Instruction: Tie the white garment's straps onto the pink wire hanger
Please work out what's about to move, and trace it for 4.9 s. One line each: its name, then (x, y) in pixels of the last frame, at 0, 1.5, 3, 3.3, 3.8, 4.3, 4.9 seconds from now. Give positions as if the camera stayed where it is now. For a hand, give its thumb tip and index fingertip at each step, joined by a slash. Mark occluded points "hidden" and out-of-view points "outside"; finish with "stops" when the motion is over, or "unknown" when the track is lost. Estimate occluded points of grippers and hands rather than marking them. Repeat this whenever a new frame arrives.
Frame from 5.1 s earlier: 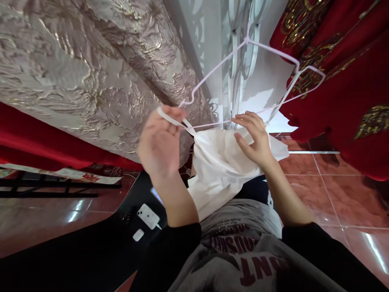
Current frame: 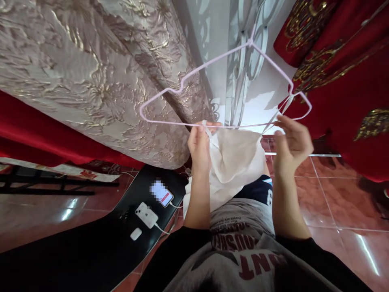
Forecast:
pink wire hanger: (237, 89) (254, 89) (248, 89) (243, 90) (253, 89) (250, 88) (249, 90)
white strappy garment: (231, 165) (226, 166) (251, 165) (247, 164) (241, 166) (232, 165) (237, 165)
left hand: (201, 124)/(208, 126) (172, 134)/(168, 127) (190, 124)/(197, 134) (185, 122)/(194, 132) (197, 121)/(201, 133) (207, 129)/(209, 127) (139, 115)/(169, 101)
right hand: (274, 132)/(280, 116) (254, 130)/(246, 129) (349, 76)/(331, 88) (297, 85)/(305, 103) (296, 95)/(304, 94) (239, 135)/(233, 123) (240, 137)/(234, 127)

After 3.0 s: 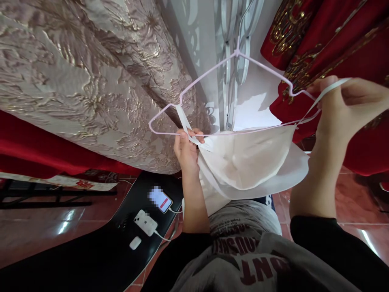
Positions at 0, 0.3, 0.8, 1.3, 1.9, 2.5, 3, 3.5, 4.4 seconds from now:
pink wire hanger: (236, 94) (231, 95) (241, 94) (239, 93) (237, 95) (224, 95) (230, 95) (245, 93) (239, 94)
white strappy garment: (243, 166) (239, 166) (234, 168) (227, 167) (227, 168) (225, 168) (226, 164) (233, 167) (218, 171)
left hand: (182, 130)/(191, 139) (177, 128)/(187, 137) (189, 126)/(195, 137) (200, 134)/(202, 131) (128, 127)/(158, 110) (187, 129)/(195, 132) (198, 131)/(201, 135) (206, 131)/(207, 136) (180, 113)/(183, 117)
right hand: (327, 79)/(313, 90) (281, 89)/(291, 104) (282, 97)/(288, 97) (232, 138)/(226, 126) (233, 139)/(226, 130) (258, 134)/(267, 115) (304, 86)/(316, 63) (240, 132)/(238, 117) (231, 144)/(228, 135)

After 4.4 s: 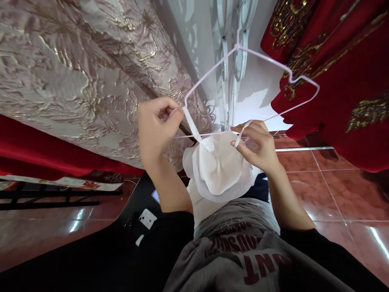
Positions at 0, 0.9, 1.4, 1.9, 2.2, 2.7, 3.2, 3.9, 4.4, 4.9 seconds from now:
pink wire hanger: (238, 91) (234, 89) (229, 89) (236, 91) (237, 90) (234, 91) (233, 92) (225, 92) (226, 92) (228, 92)
white strappy garment: (219, 170) (239, 161) (234, 163) (231, 167) (230, 165) (225, 167) (220, 163) (228, 165) stops
left hand: (179, 113)/(182, 116) (172, 128)/(181, 137) (166, 126)/(177, 137) (173, 126)/(182, 136) (180, 126)/(188, 135) (181, 142)/(192, 144) (120, 130)/(128, 115) (190, 127)/(194, 131) stops
right hand: (232, 143)/(228, 134) (317, 84)/(311, 72) (321, 76)/(297, 94) (284, 95)/(287, 84) (247, 126)/(238, 115) (230, 141)/(224, 129) (230, 141)/(223, 128) (269, 114)/(272, 104) (276, 106)/(278, 105) (282, 100)/(283, 98)

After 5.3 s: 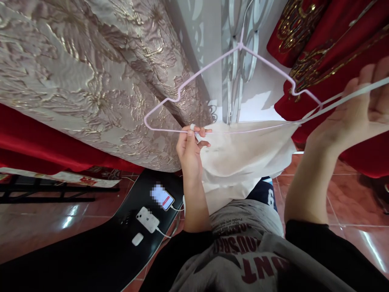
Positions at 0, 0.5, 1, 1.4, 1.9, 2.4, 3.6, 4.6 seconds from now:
pink wire hanger: (236, 89) (238, 90) (246, 90) (244, 91) (237, 90) (238, 90) (246, 89) (227, 91)
white strappy garment: (240, 161) (228, 168) (220, 169) (227, 169) (236, 166) (241, 162) (230, 168) (231, 167)
left hand: (193, 127)/(197, 132) (202, 132)/(203, 129) (164, 117)/(160, 109) (165, 103)/(173, 115) (170, 121)/(179, 131) (171, 121)/(178, 130) (195, 133)/(202, 140) (183, 124)/(192, 129)
right hand: (362, 83)/outside (236, 135)/(231, 129) (246, 129)/(238, 129) (246, 130)/(235, 129) (321, 106)/(335, 97) (315, 84)/(306, 90) (241, 132)/(235, 126) (272, 121)/(272, 111)

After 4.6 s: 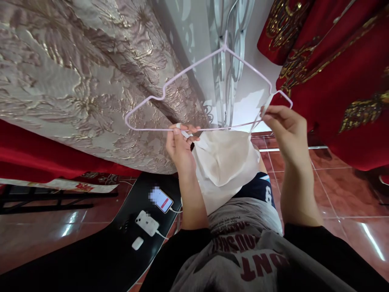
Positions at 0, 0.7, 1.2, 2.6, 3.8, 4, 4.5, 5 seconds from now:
pink wire hanger: (216, 91) (232, 89) (240, 88) (233, 92) (231, 89) (232, 87) (230, 89) (219, 89)
white strappy garment: (225, 166) (235, 165) (217, 167) (233, 169) (224, 165) (224, 165) (217, 166) (217, 166)
left hand: (174, 126)/(184, 130) (186, 125)/(193, 133) (146, 137)/(145, 130) (166, 126)/(164, 129) (195, 132)/(191, 126) (198, 131)/(190, 126) (153, 123)/(125, 109) (167, 123)/(175, 122)
right hand: (263, 119)/(263, 108) (294, 117)/(293, 112) (242, 128)/(240, 129) (289, 92)/(292, 98) (228, 130)/(221, 122) (229, 129)/(221, 123) (226, 123)/(224, 127) (225, 138)/(218, 126)

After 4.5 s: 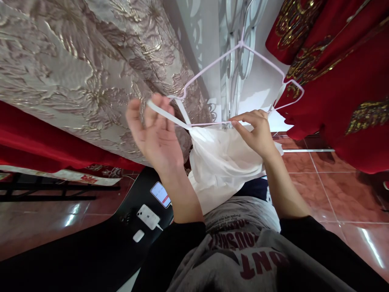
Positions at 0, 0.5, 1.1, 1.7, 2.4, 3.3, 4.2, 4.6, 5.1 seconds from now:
pink wire hanger: (237, 88) (227, 87) (224, 88) (235, 88) (239, 88) (237, 88) (243, 85) (242, 88) (235, 90)
white strappy garment: (222, 162) (222, 163) (226, 162) (231, 163) (222, 166) (233, 163) (225, 165) (223, 165) (220, 166)
left hand: (162, 118)/(137, 102) (175, 119)/(182, 118) (177, 116)/(183, 124) (190, 121)/(194, 128) (185, 106)/(166, 91) (173, 122)/(182, 130) (192, 131)/(195, 133) (104, 91)/(136, 80) (180, 124)/(190, 122)
right hand: (232, 121)/(230, 126) (230, 136)/(224, 123) (274, 99)/(278, 87) (248, 121)/(241, 118) (244, 125)/(239, 126) (298, 110)/(303, 100) (235, 124)/(230, 120) (233, 135)/(226, 126) (231, 141)/(224, 127)

